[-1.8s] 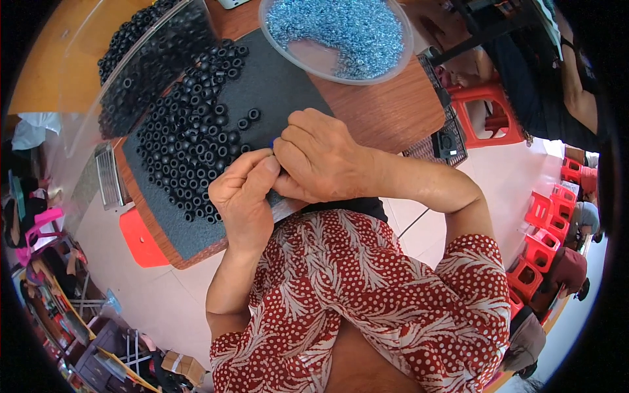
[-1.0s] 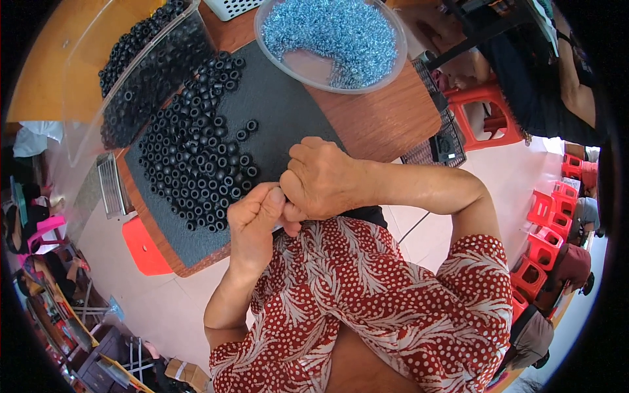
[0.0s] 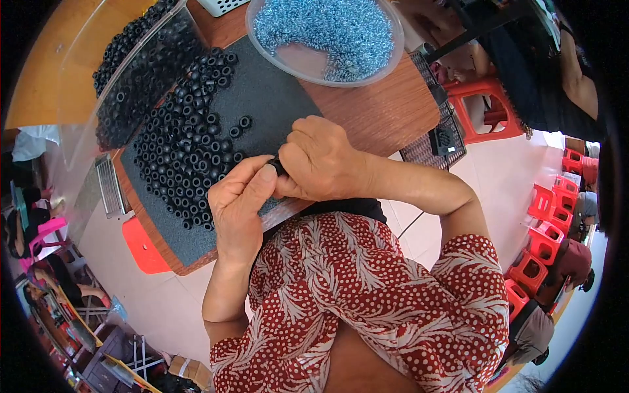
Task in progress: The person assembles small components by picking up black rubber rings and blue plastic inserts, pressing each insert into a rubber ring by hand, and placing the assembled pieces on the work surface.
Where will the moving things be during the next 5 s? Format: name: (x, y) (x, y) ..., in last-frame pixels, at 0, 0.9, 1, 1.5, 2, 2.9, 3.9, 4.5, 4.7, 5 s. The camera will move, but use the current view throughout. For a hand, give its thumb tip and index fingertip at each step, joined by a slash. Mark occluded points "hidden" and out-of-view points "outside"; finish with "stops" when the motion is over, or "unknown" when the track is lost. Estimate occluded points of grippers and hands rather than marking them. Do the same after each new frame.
black rubber ring: (276, 165) (268, 160) (273, 157) hidden hidden hidden (290, 157) hidden hidden hidden
left hand: (267, 167)/(277, 159) (271, 163)/(268, 153) (273, 161)/(272, 151) (335, 128)/(328, 128) (349, 149)/(346, 143) (347, 165)/(343, 159) (276, 151)/(300, 161) (375, 243)/(381, 211) (451, 281)/(474, 237) (472, 264)/(482, 232)
right hand: (280, 176)/(303, 166) (284, 177)/(291, 166) (285, 177)/(294, 165) (353, 131)/(372, 132) (366, 120)/(372, 123) (351, 136)/(351, 131) (295, 172)/(308, 157) (280, 79)/(294, 59) outside outside

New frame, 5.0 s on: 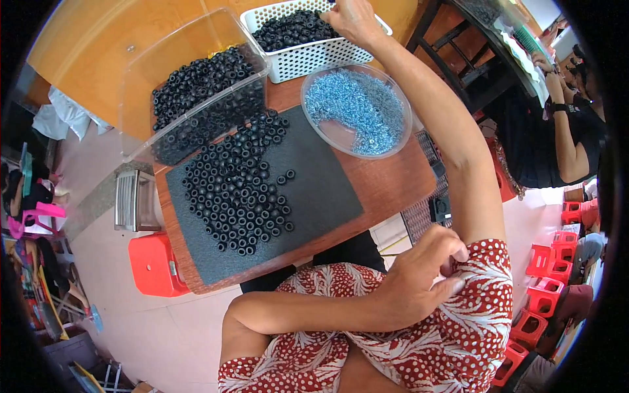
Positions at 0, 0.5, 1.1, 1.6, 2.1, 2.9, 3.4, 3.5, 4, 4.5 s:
left hand: (459, 283)/(465, 256) (479, 311)/(488, 287) (474, 356)/(483, 321) (470, 355)/(479, 316) (466, 351)/(480, 304) (305, 228)/(304, 212) (291, 216)/(287, 203) (292, 215)/(287, 203) (295, 221)/(291, 211) (292, 221)/(289, 211)
right hand: (327, 13)/(337, 10) (318, 75)/(325, 73) (269, 150)/(268, 143) (248, 172)/(242, 173) (282, 152)/(279, 145) (309, 171)/(307, 162) (302, 191)/(295, 181) (301, 184)/(295, 174) (300, 152)/(296, 142) (306, 150)/(304, 144)

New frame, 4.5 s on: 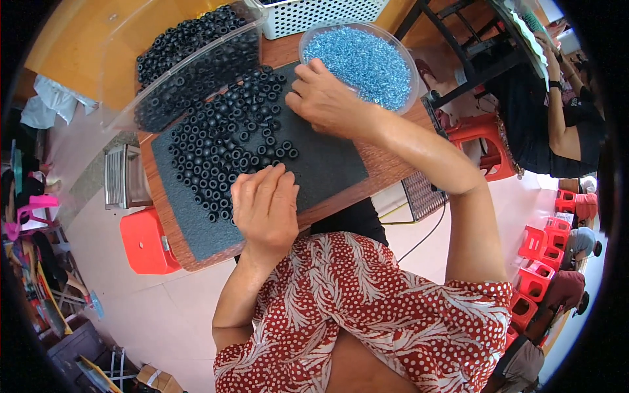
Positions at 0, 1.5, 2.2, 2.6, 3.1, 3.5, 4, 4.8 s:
black rubber ring: hidden (310, 186) (324, 195) (322, 196) (321, 193) (304, 178) (297, 181) (284, 191)
small clear blue plastic insert: hidden hidden hidden hidden hidden (319, 148) (305, 165) (284, 191)
left hand: (292, 185)/(289, 175) (318, 190)/(316, 176) (330, 197)/(328, 187) (328, 199)/(325, 187) (326, 195)/(325, 185) (309, 181)/(310, 169) (303, 187)/(295, 170) (282, 197)/(281, 181)
right hand: (306, 109)/(304, 103) (331, 159)/(337, 150) (349, 80)/(348, 76) (336, 87)/(334, 84) (332, 91)/(334, 87) (332, 150)/(339, 136) (311, 184)/(315, 171) (283, 117)/(288, 113)

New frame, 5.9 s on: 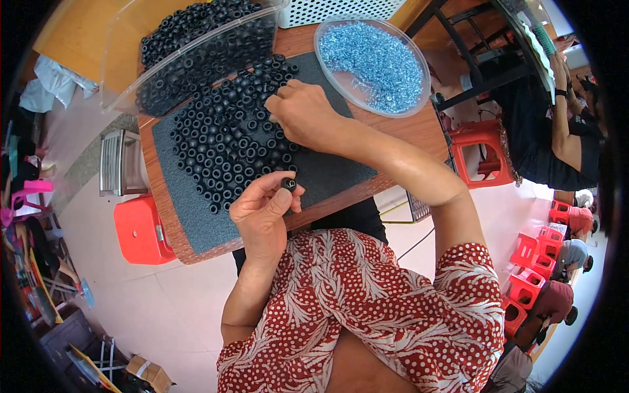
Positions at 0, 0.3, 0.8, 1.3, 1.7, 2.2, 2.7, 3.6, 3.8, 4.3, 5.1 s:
black rubber ring: (288, 184) (291, 184) (287, 181) (278, 173) (291, 163) (300, 162) (299, 158) (296, 157) (298, 157) (291, 154) (296, 157)
small clear blue plastic insert: (291, 183) (293, 183) (289, 180) (280, 173) (292, 163) hidden hidden hidden hidden hidden hidden
left hand: (286, 188)/(287, 173) (292, 189)/(290, 173) (288, 186)/(286, 171) (280, 178)/(279, 162) (284, 170)/(290, 152) (297, 168)/(297, 154) (296, 164)/(298, 148) (297, 161)/(294, 147) (298, 162)/(294, 148) (293, 159)/(291, 148) (298, 160)/(296, 147)
right hand: (277, 116)/(281, 111) (278, 116)/(274, 111) (275, 121)/(275, 113) (286, 123)/(299, 115) (308, 158)/(303, 149) (312, 161)/(310, 154) (312, 150)/(311, 149) (303, 140)/(307, 148) (305, 143)/(311, 148) (305, 151)/(312, 149) (306, 146)/(316, 152)

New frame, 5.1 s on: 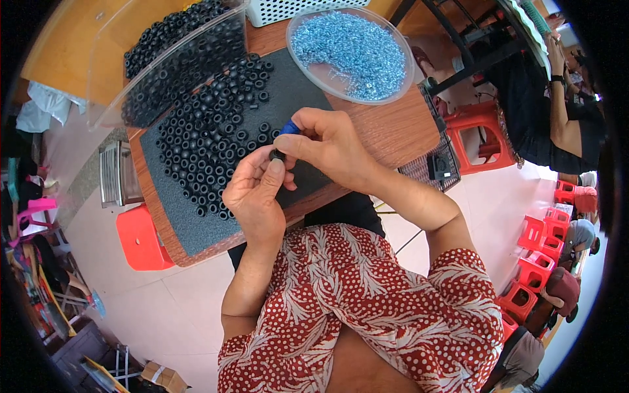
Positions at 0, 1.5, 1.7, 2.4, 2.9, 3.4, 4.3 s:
black rubber ring: (276, 155) hidden hidden hidden hidden hidden (287, 170)
left hand: (278, 159)/(277, 145) (275, 157)/(278, 154) (279, 159)/(284, 155) (284, 166)/(302, 166) (282, 165)/(291, 163) (277, 167)/(292, 168) (273, 171)/(286, 172)
right hand: (284, 143)/(296, 148) (286, 175)/(294, 156) (289, 176)/(297, 159) (302, 178)/(312, 164) (293, 178)/(301, 165) (292, 180)/(306, 166) (293, 172)/(310, 165)

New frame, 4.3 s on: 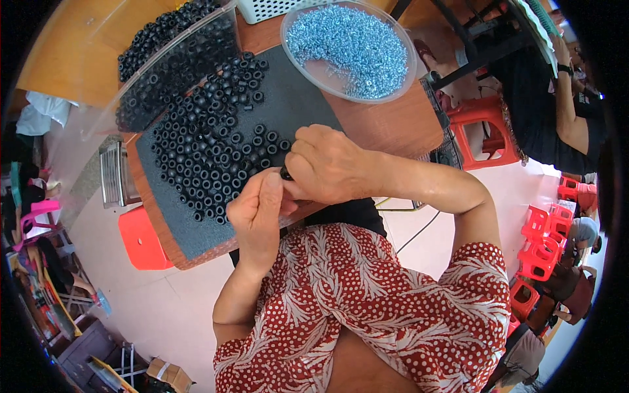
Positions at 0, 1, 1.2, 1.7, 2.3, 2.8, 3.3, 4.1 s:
black rubber ring: hidden hidden hidden (256, 135) (246, 172) (262, 176) (276, 175) hidden
left hand: (272, 175)/(285, 174) (245, 171)/(243, 157) (243, 165)/(243, 153) (247, 149)/(244, 140) (246, 171)/(246, 162) (261, 178)/(261, 167) (275, 177)/(276, 167) unknown
right hand: (292, 175)/(310, 167) (266, 109)/(272, 94) (264, 112)/(268, 96) (271, 142)/(272, 126) (269, 114)/(274, 104) (328, 85)/(337, 80) (333, 76)/(333, 72) (336, 67)/(335, 62)

